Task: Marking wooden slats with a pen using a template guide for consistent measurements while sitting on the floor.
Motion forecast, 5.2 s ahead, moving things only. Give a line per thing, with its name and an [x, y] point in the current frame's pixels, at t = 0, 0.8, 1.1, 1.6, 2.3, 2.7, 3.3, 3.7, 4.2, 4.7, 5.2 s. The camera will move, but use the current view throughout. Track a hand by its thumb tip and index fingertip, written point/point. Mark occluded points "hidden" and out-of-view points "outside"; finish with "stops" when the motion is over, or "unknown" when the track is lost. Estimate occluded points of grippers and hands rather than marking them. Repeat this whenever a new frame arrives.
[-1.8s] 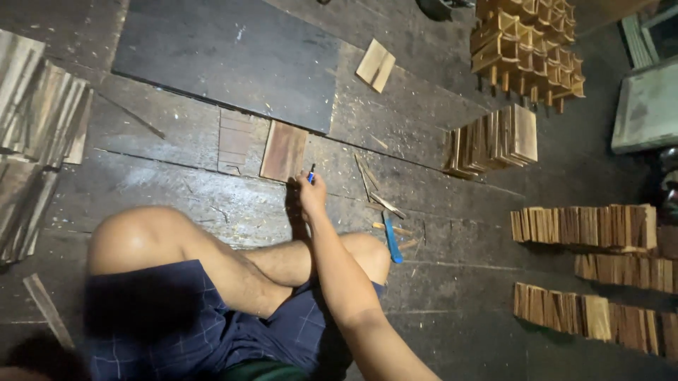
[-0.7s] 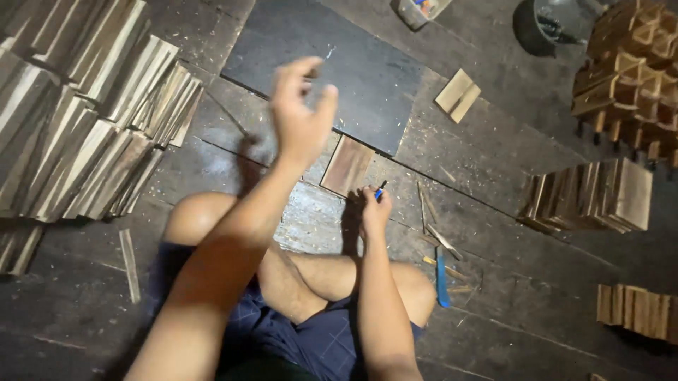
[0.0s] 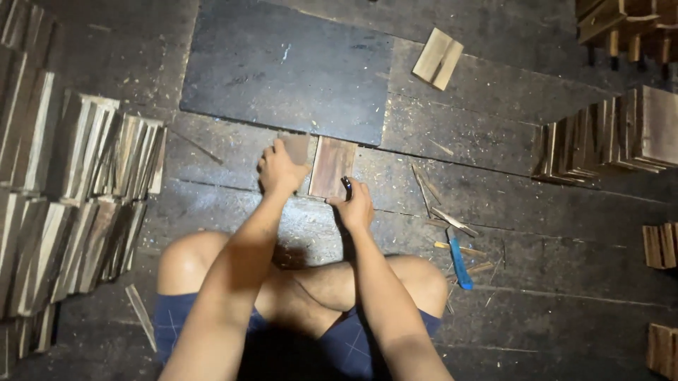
blue pen: [347, 187] [350, 191] [347, 190] [351, 190] [350, 191] [349, 192] [378, 171] [369, 160] [365, 163] [364, 160] [370, 161]
thin lined brown template: [292, 158] [338, 173] stops
left hand: [310, 167]/[284, 147] [341, 179]/[334, 160] [329, 181]/[328, 160] [331, 182]/[331, 160] [330, 181]/[331, 158] [329, 182]/[332, 158] [332, 182]/[331, 156] [330, 181]/[329, 162] [328, 176]/[329, 161] [332, 182]/[330, 159] [334, 178]/[333, 158]
right hand: [329, 202]/[346, 182] [336, 199]/[347, 182] [333, 198]/[345, 182] [334, 201]/[348, 182] [334, 200]/[346, 182] [334, 200]/[347, 183] [373, 171]/[370, 175] [369, 159]/[371, 159] [361, 163]/[365, 167] stops

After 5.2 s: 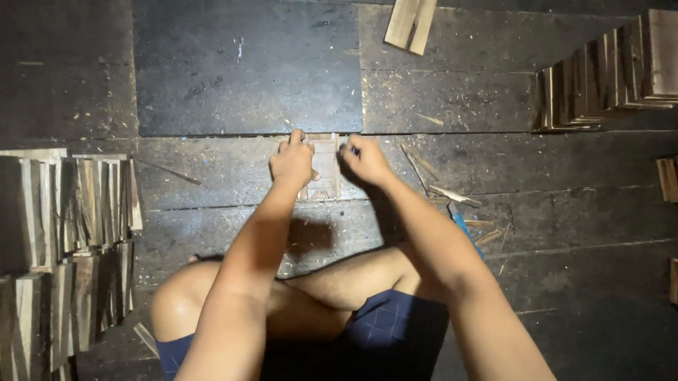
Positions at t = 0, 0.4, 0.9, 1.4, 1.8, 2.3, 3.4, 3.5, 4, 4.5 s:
blue pen: [351, 149] [350, 179] [351, 173] [345, 159] [354, 142] [350, 194] [328, 204] stops
right hand: [344, 155]/[347, 156] [341, 187]/[343, 184] [343, 178]/[347, 177] [341, 165]/[346, 168] [343, 148]/[347, 149] [344, 197]/[347, 194] [323, 203]/[322, 200] stops

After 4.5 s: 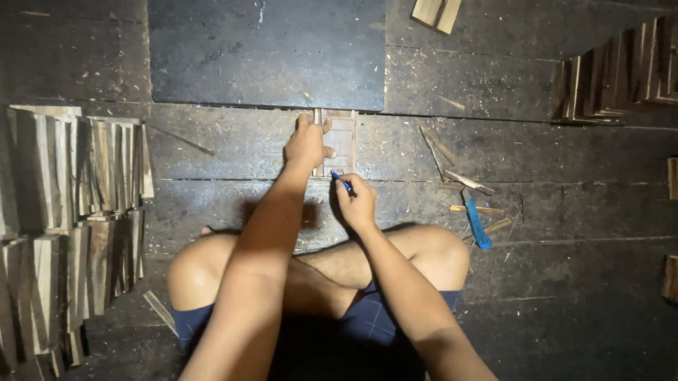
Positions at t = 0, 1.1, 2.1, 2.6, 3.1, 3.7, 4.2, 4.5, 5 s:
blue pen: [344, 183] [347, 182] [351, 186] [348, 185] [349, 188] [346, 184] [363, 175] [375, 159] [335, 147]
thin lined brown template: [338, 146] [338, 144] [339, 146] [339, 148] [339, 146] [340, 145] [338, 149] [340, 145] [337, 130]
left hand: [333, 154]/[331, 124] [333, 154]/[331, 124] [332, 153]/[331, 125] [333, 153]/[331, 128] [332, 153]/[331, 130] [332, 152]/[332, 127] [330, 154]/[307, 113] [348, 158]/[347, 156] [360, 170]/[355, 153]
right hand: [339, 181]/[338, 180] [342, 182]/[341, 179] [347, 181]/[346, 181] [344, 180]/[344, 180] [347, 185]/[347, 185] [343, 182]/[344, 183] [356, 173]/[360, 173] [366, 157]/[372, 157] [329, 156]/[327, 146]

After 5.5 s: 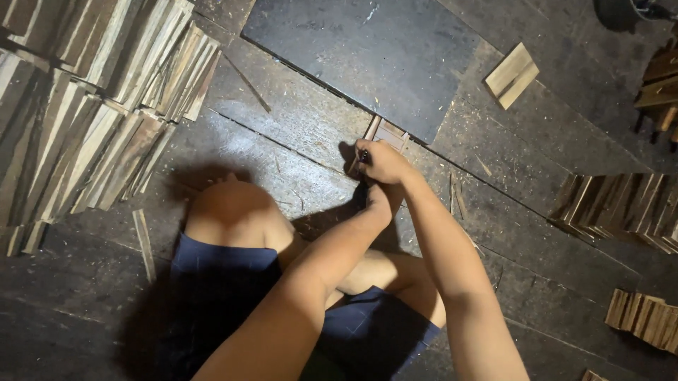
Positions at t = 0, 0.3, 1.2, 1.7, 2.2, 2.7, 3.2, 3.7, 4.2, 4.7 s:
blue pen: [364, 157] [366, 159] [366, 164] [387, 117] [386, 118] [389, 116] [386, 115] [377, 140] [369, 154] [378, 155]
thin lined brown template: [386, 145] [387, 145] [392, 147] [383, 162] [385, 159] [387, 159] [387, 156] [389, 163] [391, 152] [394, 140]
left hand: [381, 185]/[382, 175] [387, 181]/[387, 177] [390, 191]/[387, 192] [387, 190]/[389, 179] [388, 189]/[384, 174] [388, 188]/[385, 173] [388, 185]/[384, 171] [389, 187]/[386, 178] [389, 181]/[389, 176] [394, 189]/[393, 191]
right hand: [358, 168]/[357, 160] [361, 165]/[360, 158] [354, 172]/[357, 165] [379, 136]/[380, 127] [381, 130]/[380, 123] [383, 128]/[383, 123] [381, 128]/[381, 124] [372, 150]/[371, 143] [361, 158]/[365, 153] [370, 160]/[371, 154]

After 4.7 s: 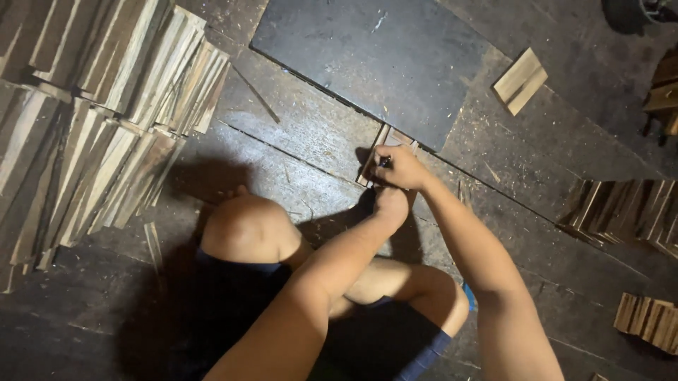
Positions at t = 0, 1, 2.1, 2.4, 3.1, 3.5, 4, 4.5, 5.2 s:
blue pen: [382, 164] [388, 128] [379, 150] [385, 131] [402, 123] [428, 150] [416, 148] stops
thin lined brown template: [397, 146] [392, 164] [392, 166] [393, 167] [393, 166] [391, 162] [398, 164] [392, 165] [388, 169]
left hand: [398, 195]/[397, 197] [398, 190]/[398, 175] [406, 193]/[404, 188] [411, 195]/[409, 183] [398, 197]/[393, 185] [394, 187]/[395, 184] [392, 175]/[392, 173] [388, 173]/[386, 177] [385, 168]/[377, 172]
right hand: [374, 169]/[375, 162] [385, 142]/[385, 136] [370, 159]/[370, 153] [378, 144]/[379, 136] [397, 130]/[401, 124] [427, 149]/[432, 150] [413, 147]/[417, 144] stops

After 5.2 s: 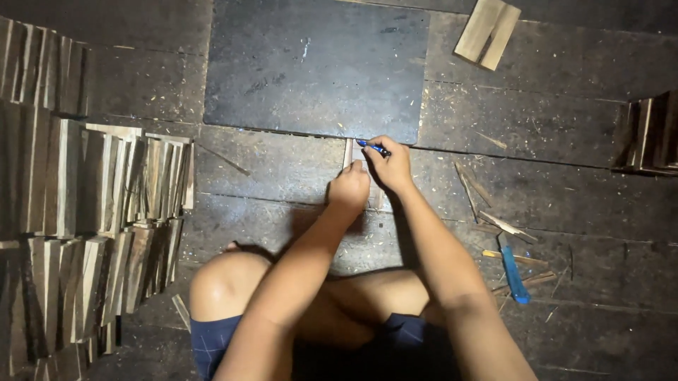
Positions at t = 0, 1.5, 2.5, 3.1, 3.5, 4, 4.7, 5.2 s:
blue pen: [373, 147] [378, 136] [385, 125] [381, 126] [373, 129] [375, 131] [371, 128] [377, 133]
right hand: [367, 150]/[367, 144] [367, 139]/[366, 139] [377, 140]/[377, 138] [377, 143]/[376, 140] [372, 142]/[372, 138] [374, 140]/[373, 137] [360, 138]/[360, 138] [363, 137]/[364, 137]

